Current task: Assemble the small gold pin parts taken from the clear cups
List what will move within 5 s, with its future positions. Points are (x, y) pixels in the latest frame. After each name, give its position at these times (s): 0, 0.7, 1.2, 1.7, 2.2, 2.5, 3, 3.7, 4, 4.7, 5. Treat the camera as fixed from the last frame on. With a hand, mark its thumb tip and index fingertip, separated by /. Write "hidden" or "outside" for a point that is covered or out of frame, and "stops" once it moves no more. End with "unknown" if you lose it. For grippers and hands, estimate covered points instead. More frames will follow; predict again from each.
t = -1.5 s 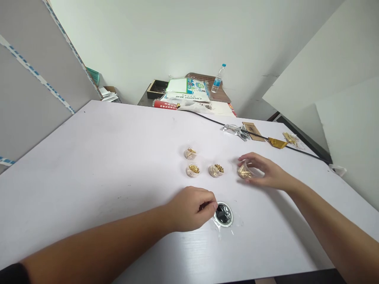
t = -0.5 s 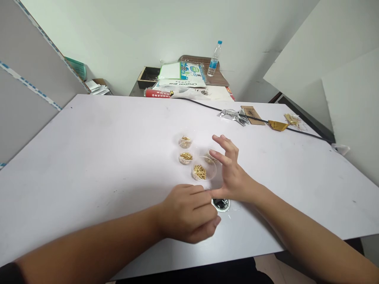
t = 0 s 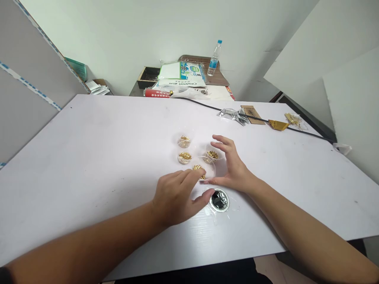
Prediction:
clear cup of gold pins: (203, 170) (161, 132) (167, 148) (173, 147) stops
clear cup of darker gold parts: (211, 155) (204, 156) (203, 156) (204, 155) (208, 156) (207, 157) (211, 154) stops
left hand: (208, 187)/(205, 178) (158, 126)/(154, 127) (168, 147)/(164, 149) (178, 160)/(181, 150) (182, 161)/(178, 159) (180, 151)/(179, 155) (184, 142)/(185, 147) (184, 157)/(187, 160) (181, 132)/(185, 135) (181, 139)/(186, 140) (181, 140)/(185, 143)
right hand: (203, 184)/(209, 144) (203, 173)/(202, 144) (197, 171)/(205, 137) (196, 173)/(201, 139) (201, 165)/(206, 140) (201, 169)/(206, 140) (219, 139)/(213, 135) (212, 155)/(206, 155) (208, 157)/(204, 156) (207, 151)/(204, 152) (210, 148)/(206, 151)

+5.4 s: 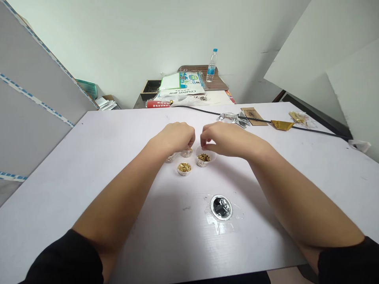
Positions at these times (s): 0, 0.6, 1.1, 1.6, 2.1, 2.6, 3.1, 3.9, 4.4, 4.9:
left hand: (183, 147)/(187, 149) (199, 139)/(196, 139) (205, 185)/(202, 184) (201, 185)/(200, 186) (202, 183)/(199, 189) (204, 185)/(202, 194) (204, 186)/(204, 194) (203, 187)/(201, 196) stops
right hand: (208, 145)/(204, 148) (211, 133)/(211, 137) (209, 175)/(208, 178) (206, 181)/(205, 184) (205, 180)/(206, 185) (205, 180)/(205, 184) (205, 182)/(205, 185) stops

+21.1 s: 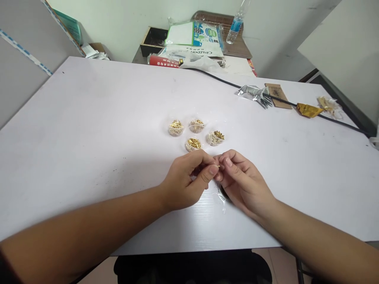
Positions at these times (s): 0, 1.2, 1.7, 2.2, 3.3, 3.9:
left hand: (218, 169)/(213, 177) (221, 173)/(215, 184) (222, 173)/(215, 184) (220, 168)/(212, 180) (224, 161)/(213, 179) (224, 163)/(212, 181)
right hand: (223, 159)/(223, 165) outside/(271, 270) unknown

